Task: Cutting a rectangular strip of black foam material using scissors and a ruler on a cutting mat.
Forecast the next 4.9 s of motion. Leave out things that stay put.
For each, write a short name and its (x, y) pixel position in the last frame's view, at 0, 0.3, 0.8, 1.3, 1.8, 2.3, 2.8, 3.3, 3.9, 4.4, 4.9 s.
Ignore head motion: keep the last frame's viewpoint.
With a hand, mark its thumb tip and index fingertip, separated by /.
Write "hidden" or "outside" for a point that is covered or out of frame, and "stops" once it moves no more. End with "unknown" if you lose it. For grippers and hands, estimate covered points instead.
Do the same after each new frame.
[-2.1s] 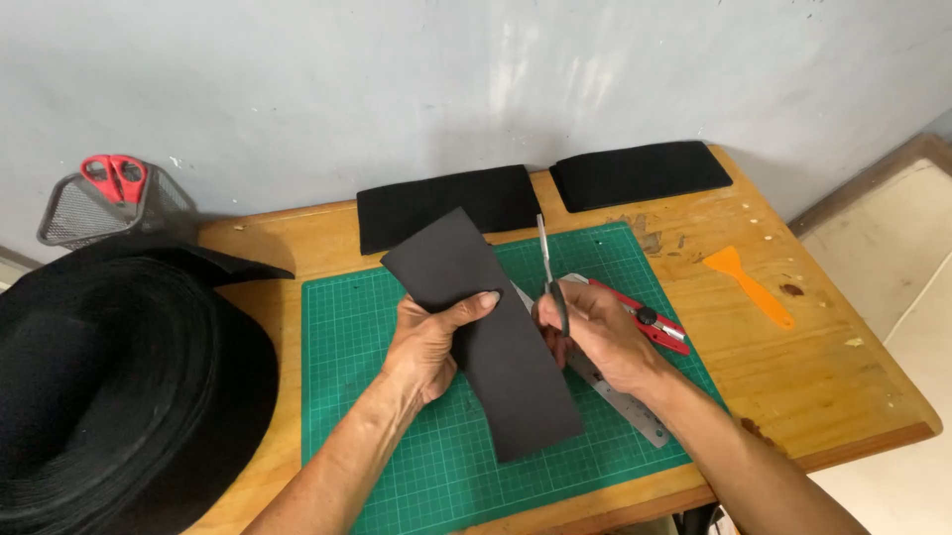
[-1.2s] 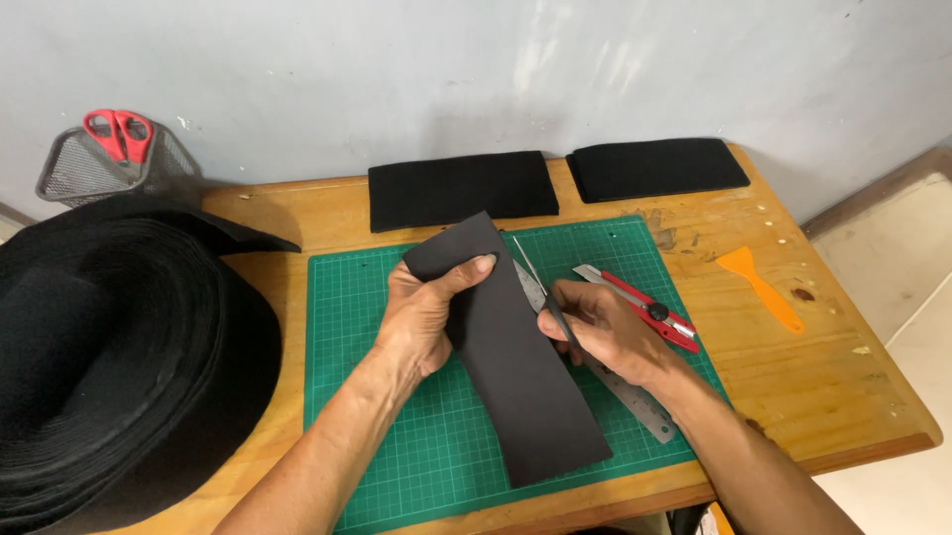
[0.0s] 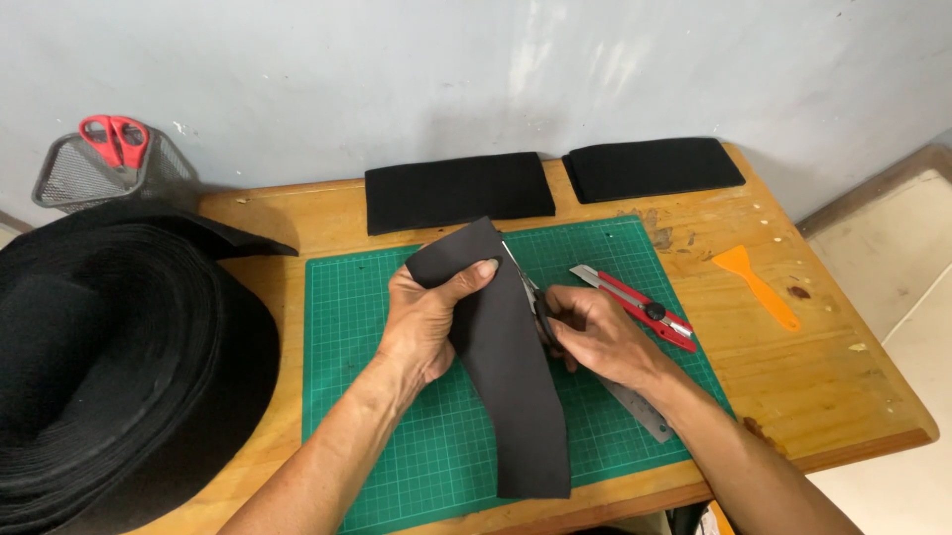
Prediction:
dark grey rectangular foam strip: (504, 357) (509, 363) (515, 363) (515, 367) (518, 372) (517, 372) (494, 327) (502, 329) (439, 274) (501, 379) (487, 385)
black-handled scissors: (534, 299) (540, 299) (536, 296) (535, 294) (538, 293) (546, 286) (572, 264) (582, 277) (575, 265) (571, 263) (557, 272)
left hand: (504, 266)/(480, 251) (504, 270)/(481, 256) (512, 275)/(490, 260) (515, 278)/(493, 264) (521, 283)/(500, 270) (524, 284)/(502, 269) (481, 248)/(457, 237) (497, 253)/(466, 236) (408, 199)/(377, 204) (533, 297)/(514, 274) (517, 278)/(501, 277)
right hand: (539, 324)/(544, 340) (529, 327)/(546, 342) (544, 316)/(557, 337) (541, 317)/(552, 337) (545, 316)/(548, 330) (544, 309)/(552, 326) (554, 280)/(555, 293) (555, 307)/(544, 301) (556, 285)/(559, 293) (552, 284)/(557, 277) (540, 290)/(545, 297)

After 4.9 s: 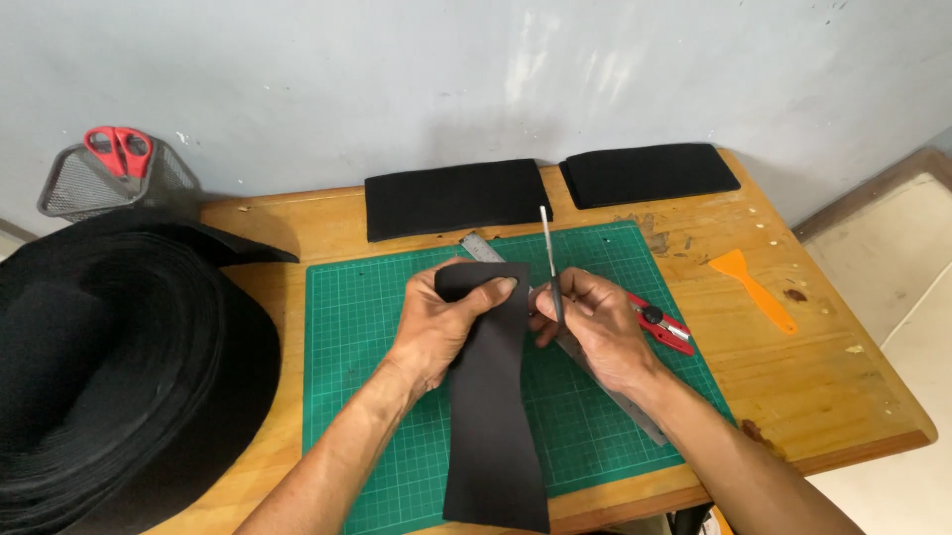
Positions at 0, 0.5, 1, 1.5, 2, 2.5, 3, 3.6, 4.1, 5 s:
dark grey rectangular foam strip: (485, 389) (470, 378) (482, 369) (494, 370) (500, 378) (502, 379) (508, 384) (506, 384) stops
black-handled scissors: (553, 276) (546, 289) (525, 309) (522, 308) (521, 314) (524, 314) (514, 312) stops
left hand: (514, 282)/(498, 282) (504, 272)/(491, 277) (495, 264)/(485, 278) (504, 272)/(493, 281) (513, 282)/(505, 286) stops
right hand: (537, 295)/(542, 302) (529, 315)/(534, 330) (505, 339)/(524, 354) (497, 338)/(524, 358) (500, 326)/(482, 347) (512, 343)/(485, 339) (496, 325)/(480, 335) (494, 331)/(506, 359) (493, 349)/(505, 372) (488, 341)/(482, 356)

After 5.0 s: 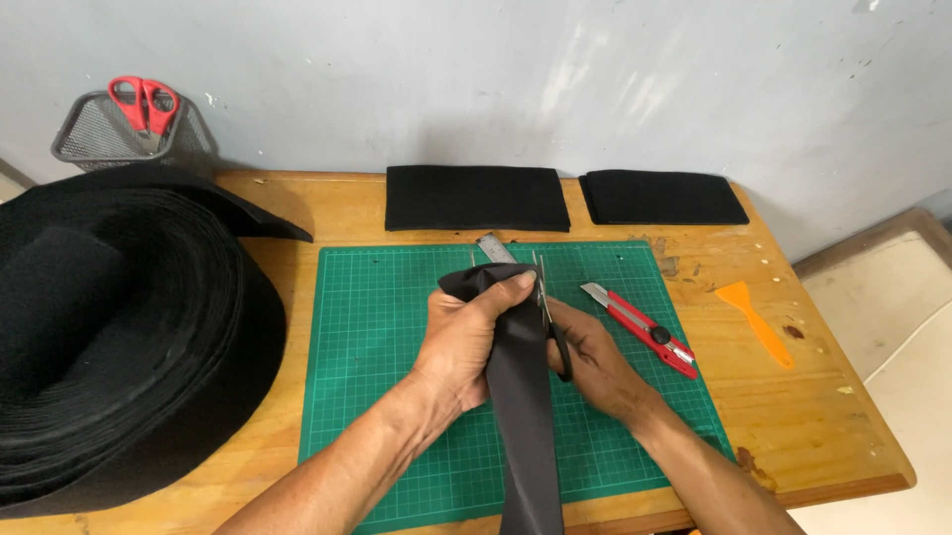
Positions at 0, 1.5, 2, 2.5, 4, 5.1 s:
dark grey rectangular foam strip: (521, 391) (523, 394) (519, 394) (510, 395) (469, 399) (469, 399)
right hand: (528, 341)/(512, 357) (531, 342)/(519, 357) (531, 342)/(516, 349) (533, 346)/(536, 364) (544, 344)/(552, 372) (530, 348)/(553, 373)

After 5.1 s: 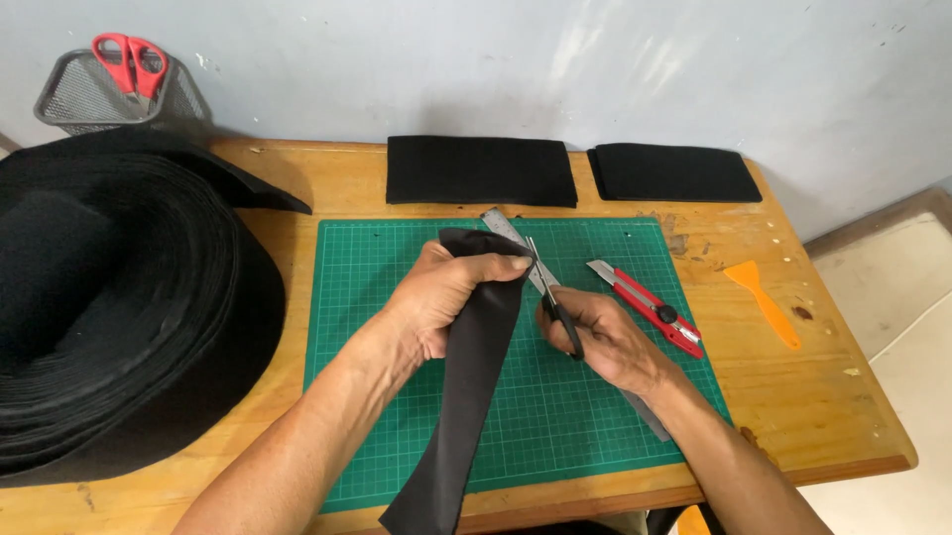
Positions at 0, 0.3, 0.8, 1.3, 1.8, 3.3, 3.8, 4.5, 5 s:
dark grey rectangular foam strip: (472, 377) (465, 377) (454, 376) (445, 376) (442, 375) (489, 299) (493, 205) (458, 265) (442, 245)
black-handled scissors: (552, 299) (553, 301) (553, 306) (557, 314) (565, 296) (610, 249) (653, 232) (603, 246) (617, 238)
left hand: (529, 269)/(515, 266) (529, 272)/(512, 265) (524, 274)/(506, 266) (519, 284)/(501, 272) (522, 284)/(506, 272) (466, 280)/(473, 246) (567, 283)/(544, 324) (568, 279)/(535, 253) (552, 253)/(531, 242)
right hand: (535, 327)/(557, 352) (536, 326)/(557, 351) (541, 330)/(564, 356) (539, 341)/(574, 360) (563, 317)/(568, 346) (586, 274)/(616, 246) (613, 248)/(646, 239) (564, 275)/(599, 252) (578, 253)/(590, 247)

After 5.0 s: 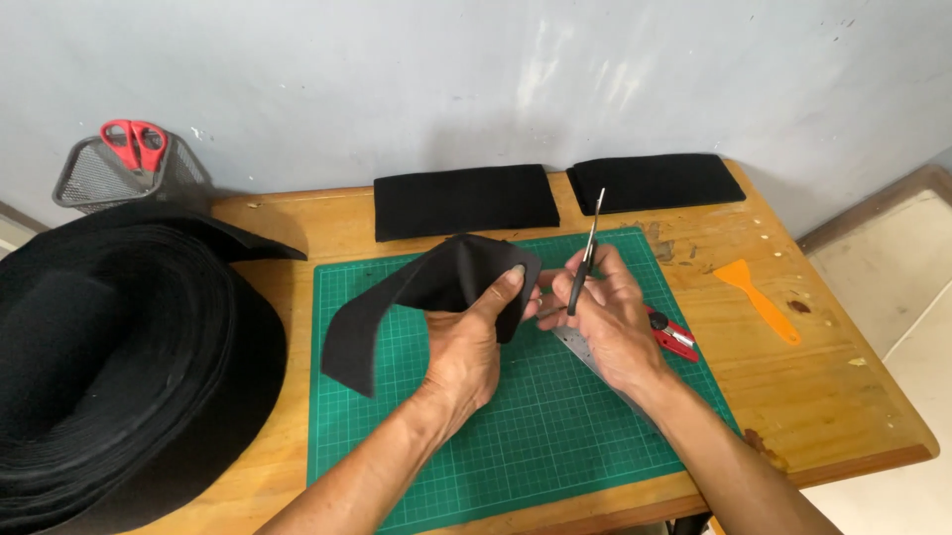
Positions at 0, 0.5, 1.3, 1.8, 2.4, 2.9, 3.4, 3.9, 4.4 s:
dark grey rectangular foam strip: (424, 278) (451, 275) (432, 267) (414, 293) (408, 284) (399, 281) (360, 281) (407, 304) (476, 269)
black-handled scissors: (588, 254) (607, 232) (591, 215) (575, 229) (561, 227) (566, 229) (532, 277) (552, 241) (597, 223)
left hand: (528, 275)/(509, 266) (560, 264)/(543, 261) (544, 288)/(528, 240) (547, 273)/(521, 240) (533, 265)/(526, 268) (534, 259)/(532, 264) (488, 245)/(491, 263) (511, 272)/(522, 282) (521, 253)/(496, 243)
right hand: (551, 272)/(565, 265) (573, 268)/(598, 237) (559, 246)/(598, 214) (546, 257)/(576, 224) (527, 266)/(557, 229) (530, 263)/(561, 229) (509, 290)/(525, 317) (530, 277)/(556, 249) (572, 251)/(604, 225)

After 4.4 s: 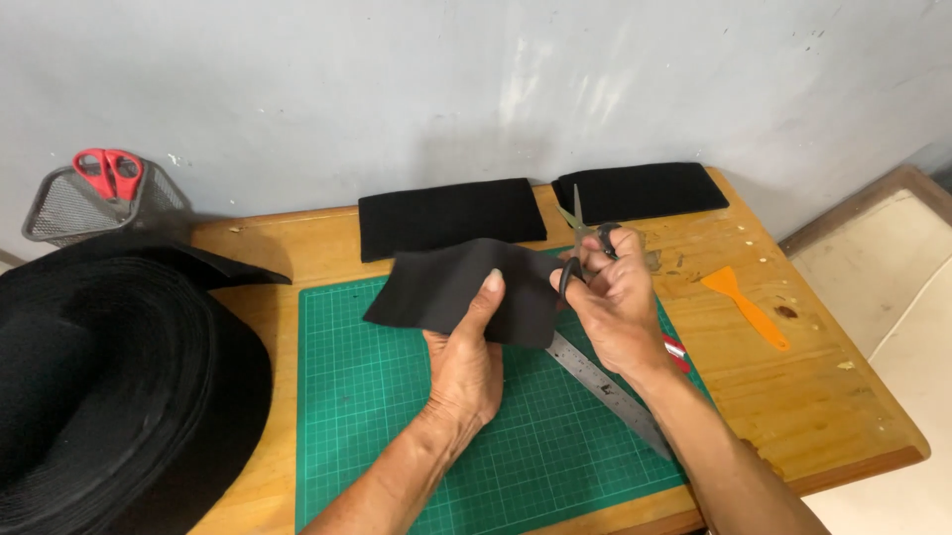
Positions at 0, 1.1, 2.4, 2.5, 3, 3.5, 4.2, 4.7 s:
dark grey rectangular foam strip: (461, 290) (415, 296) (388, 290) (391, 291) (391, 284) stops
black-handled scissors: (582, 239) (566, 253) (517, 306) stops
left hand: (506, 273)/(481, 263) (541, 302)/(504, 283) (495, 272)/(464, 253) (499, 273)/(467, 254) (504, 283)/(476, 263) (499, 278)/(472, 259) (505, 280)/(487, 267) (507, 278)/(489, 264)
right hand: (557, 268)/(589, 241) (540, 284)/(571, 246) (500, 329)/(512, 358) stops

